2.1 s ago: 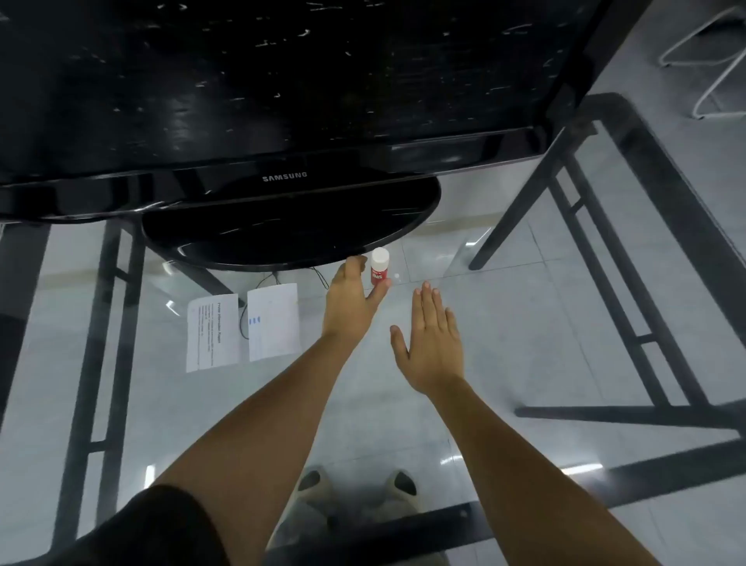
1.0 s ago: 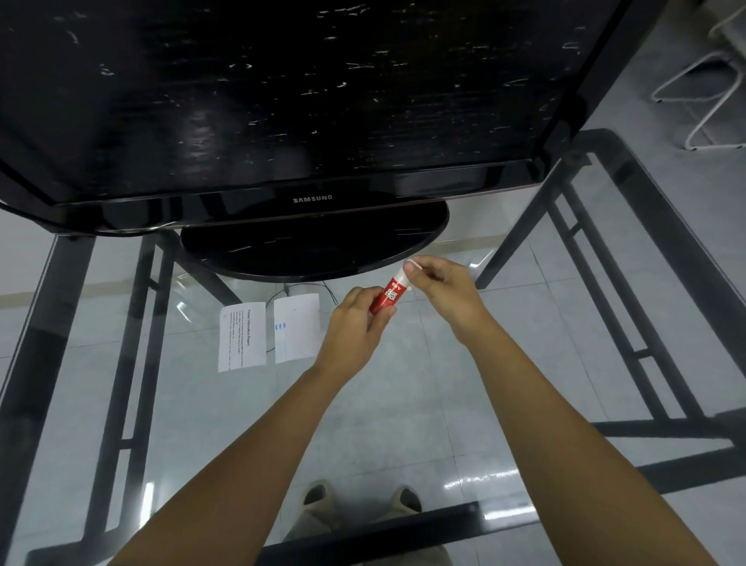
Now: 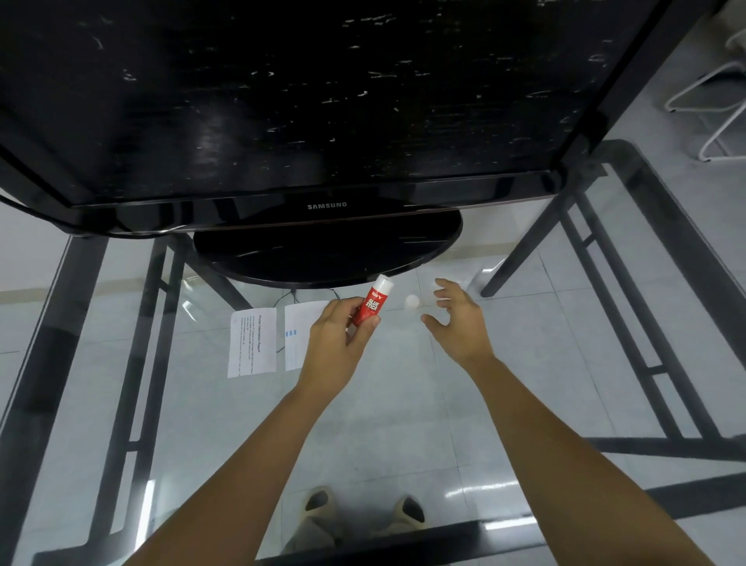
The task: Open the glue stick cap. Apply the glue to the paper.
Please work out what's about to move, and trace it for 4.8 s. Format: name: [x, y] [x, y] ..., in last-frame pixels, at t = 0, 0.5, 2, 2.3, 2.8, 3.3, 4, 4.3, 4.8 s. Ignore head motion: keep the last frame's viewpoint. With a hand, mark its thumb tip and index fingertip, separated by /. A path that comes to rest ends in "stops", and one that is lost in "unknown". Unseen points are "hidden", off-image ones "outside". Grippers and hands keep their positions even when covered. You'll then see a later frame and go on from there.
red and white glue stick: [371, 303] [384, 305] [343, 300] [338, 300] [340, 291] [342, 289] [332, 293] [327, 292] [299, 297]
left hand: [372, 314]/[362, 296] [387, 326]/[376, 299] [304, 327]/[310, 320] [323, 340]/[310, 341] [318, 330]/[309, 317] [321, 328]/[303, 311] [315, 341]/[297, 314] [311, 344]/[291, 309] [281, 335]/[265, 295]
right hand: [423, 315]/[437, 282] [392, 287]/[384, 288] [354, 280]/[340, 282] [345, 278]/[334, 287] [345, 272]/[333, 276] [347, 268]/[335, 275] [335, 271]/[325, 278] [331, 272]/[319, 279] [305, 294]/[296, 287]

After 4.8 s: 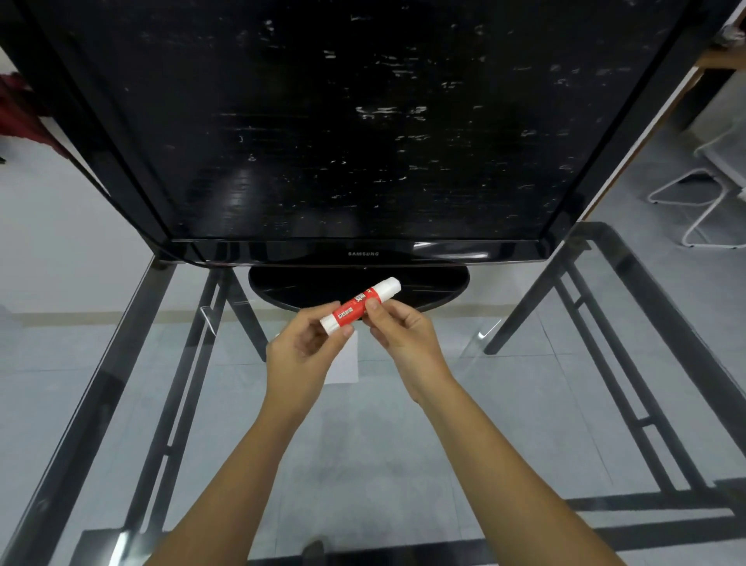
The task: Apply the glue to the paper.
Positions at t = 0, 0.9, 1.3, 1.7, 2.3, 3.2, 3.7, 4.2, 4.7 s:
red and white glue stick: [359, 306] [320, 358] [333, 374] [337, 369] [347, 389] [347, 382] [353, 405] [350, 397] [347, 357]
white paper with blue marks: [343, 364] [364, 380] [368, 382] stops
left hand: [347, 330]/[337, 302] [307, 365]/[308, 359] [330, 372]/[326, 366] [329, 353]/[333, 359] [360, 403]/[357, 390] [352, 395]/[357, 379] [359, 417]/[360, 401] [357, 404]/[356, 386] [355, 365]/[351, 357]
right hand: [366, 303]/[354, 302] [378, 409]/[375, 388] [376, 409]/[379, 395] [374, 406]/[377, 389] stops

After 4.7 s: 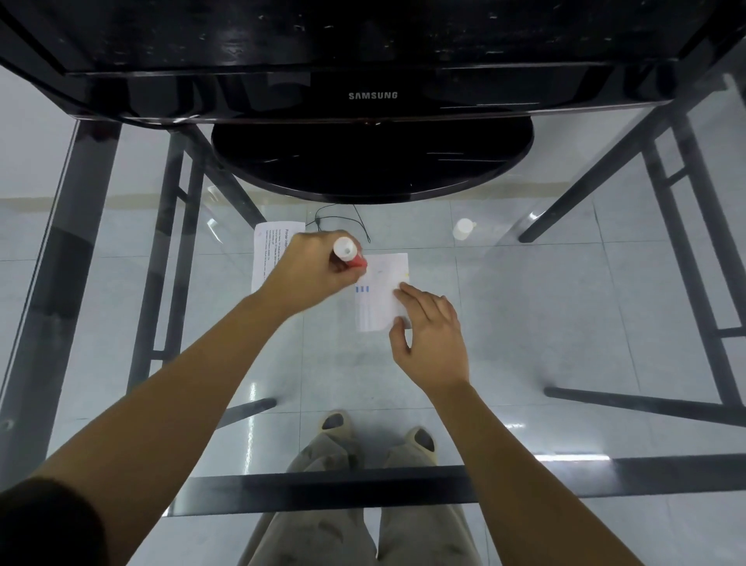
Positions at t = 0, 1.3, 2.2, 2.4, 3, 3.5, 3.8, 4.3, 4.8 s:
red and white glue stick: [352, 257] [377, 252] [393, 235] [400, 240] [386, 256] [376, 278] [370, 278] [386, 292] [387, 266]
left hand: [362, 267]/[357, 256] [386, 267]/[376, 256] [402, 250]/[392, 239] [411, 256]/[397, 244] [397, 271]/[386, 259] [387, 296]/[376, 286] [380, 292]/[371, 281] [397, 310]/[387, 299] [398, 283]/[384, 270]
right hand: [394, 319]/[398, 293] [393, 320]/[397, 295] [394, 322]/[398, 307] [394, 323]/[398, 308] [402, 339]/[403, 312] [410, 357]/[410, 324] stops

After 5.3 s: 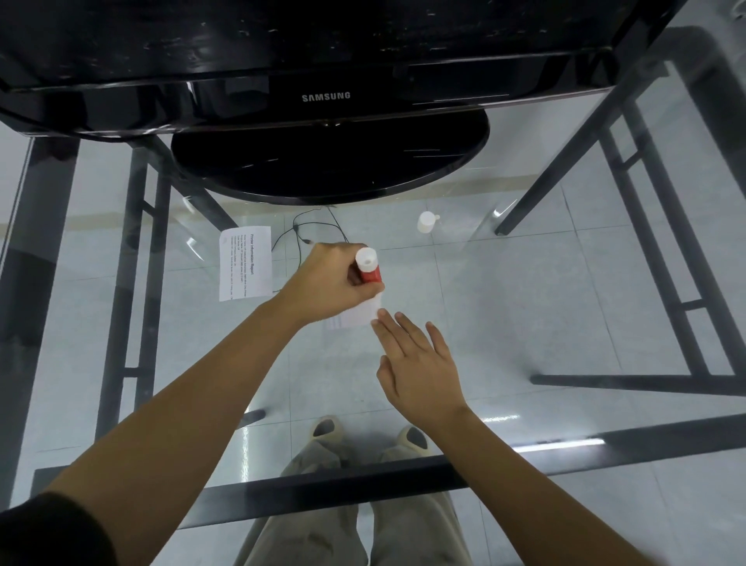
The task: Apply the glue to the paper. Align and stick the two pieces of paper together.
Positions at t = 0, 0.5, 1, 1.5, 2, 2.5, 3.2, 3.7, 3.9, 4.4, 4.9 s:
red and white glue stick: [368, 268] [360, 236] [355, 224] [329, 234] [334, 261] [397, 209] [403, 204] stops
white paper with blue marks: [359, 307] [359, 307] [359, 307] [359, 307] [359, 307] [359, 307] [359, 307] [336, 287] [332, 287] [340, 281] [405, 259]
white paper with black text: [246, 263] [246, 263] [246, 263] [246, 263] [246, 263] [246, 263] [246, 263] [247, 259] [256, 268] [275, 287] [341, 285]
left hand: [379, 282]/[367, 271] [372, 251]/[357, 243] [366, 236]/[350, 229] [343, 244]/[335, 234] [330, 259]/[329, 260] [405, 223]/[398, 200] [358, 231]/[351, 194] [245, 284]/[243, 259] [249, 291]/[256, 275] [272, 311]/[279, 292] [340, 311]/[343, 290]
right hand: [381, 356]/[378, 322] [382, 357]/[378, 322] [382, 358]/[379, 324] [381, 354]/[377, 322] [394, 312]/[392, 295] [422, 285]/[445, 251] [418, 287]/[443, 253] [353, 312]/[399, 281] [351, 314]/[390, 273] [355, 312]/[385, 271] [413, 290]/[417, 274]

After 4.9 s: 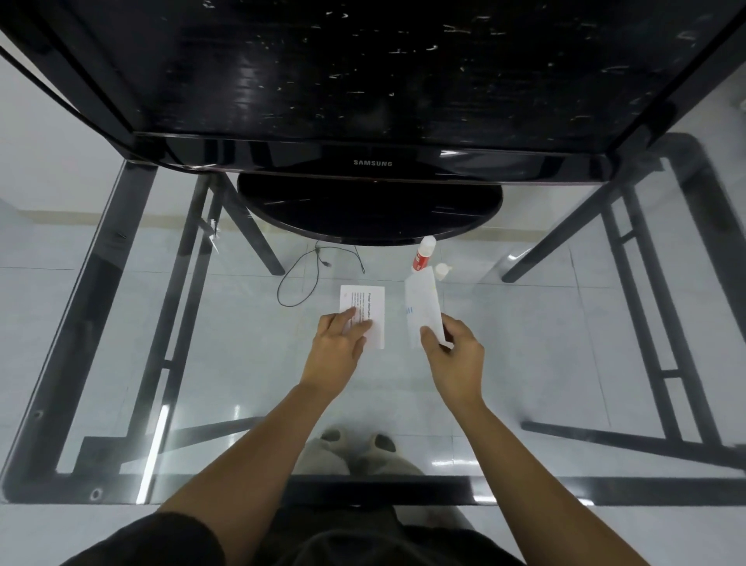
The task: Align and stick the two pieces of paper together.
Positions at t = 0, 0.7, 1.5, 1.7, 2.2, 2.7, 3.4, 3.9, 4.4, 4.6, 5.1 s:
white paper with blue marks: [423, 307] [353, 314] [361, 321] [360, 319] [361, 314] stops
left hand: [359, 337]/[364, 320] [350, 280]/[351, 293] [344, 302]/[342, 295] [340, 303]/[334, 294] [342, 299]/[336, 291] [340, 297]/[336, 289] [340, 297]/[335, 292] [343, 304]/[339, 286] [343, 318]/[341, 290] [345, 316]/[342, 285] [347, 321]/[350, 288]
right hand: [423, 328]/[428, 315] [367, 327]/[372, 320] [386, 319]/[387, 305] [382, 318]/[384, 303] [382, 314]/[384, 299] [378, 317]/[383, 301] [380, 315]/[383, 298] [379, 326]/[375, 290] [370, 324]/[376, 290] stops

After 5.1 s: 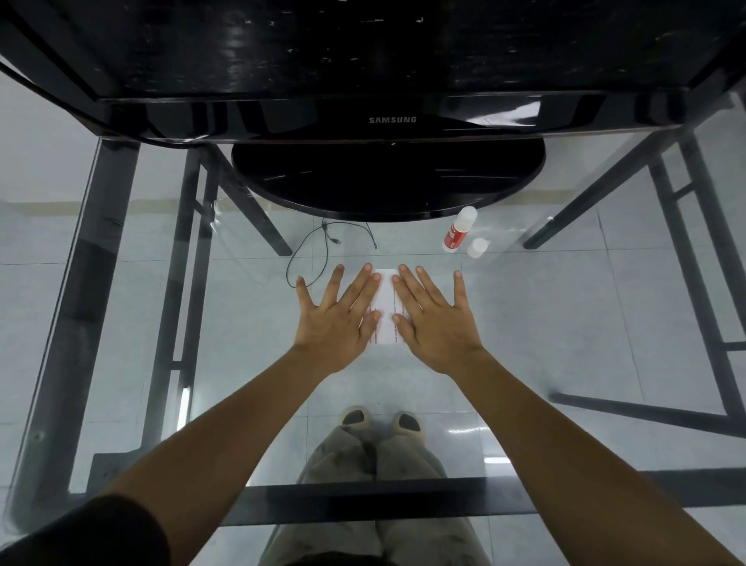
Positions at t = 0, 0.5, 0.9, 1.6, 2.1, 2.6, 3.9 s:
left hand: [373, 311]/[373, 273] [364, 360]/[380, 326] [371, 327]/[375, 292] [376, 304]/[366, 267] stops
right hand: [397, 311]/[399, 272] [399, 311]/[399, 271] [400, 310]/[398, 272] [390, 324]/[396, 280] [382, 346]/[385, 302] [393, 368]/[397, 329] [399, 335]/[392, 297]

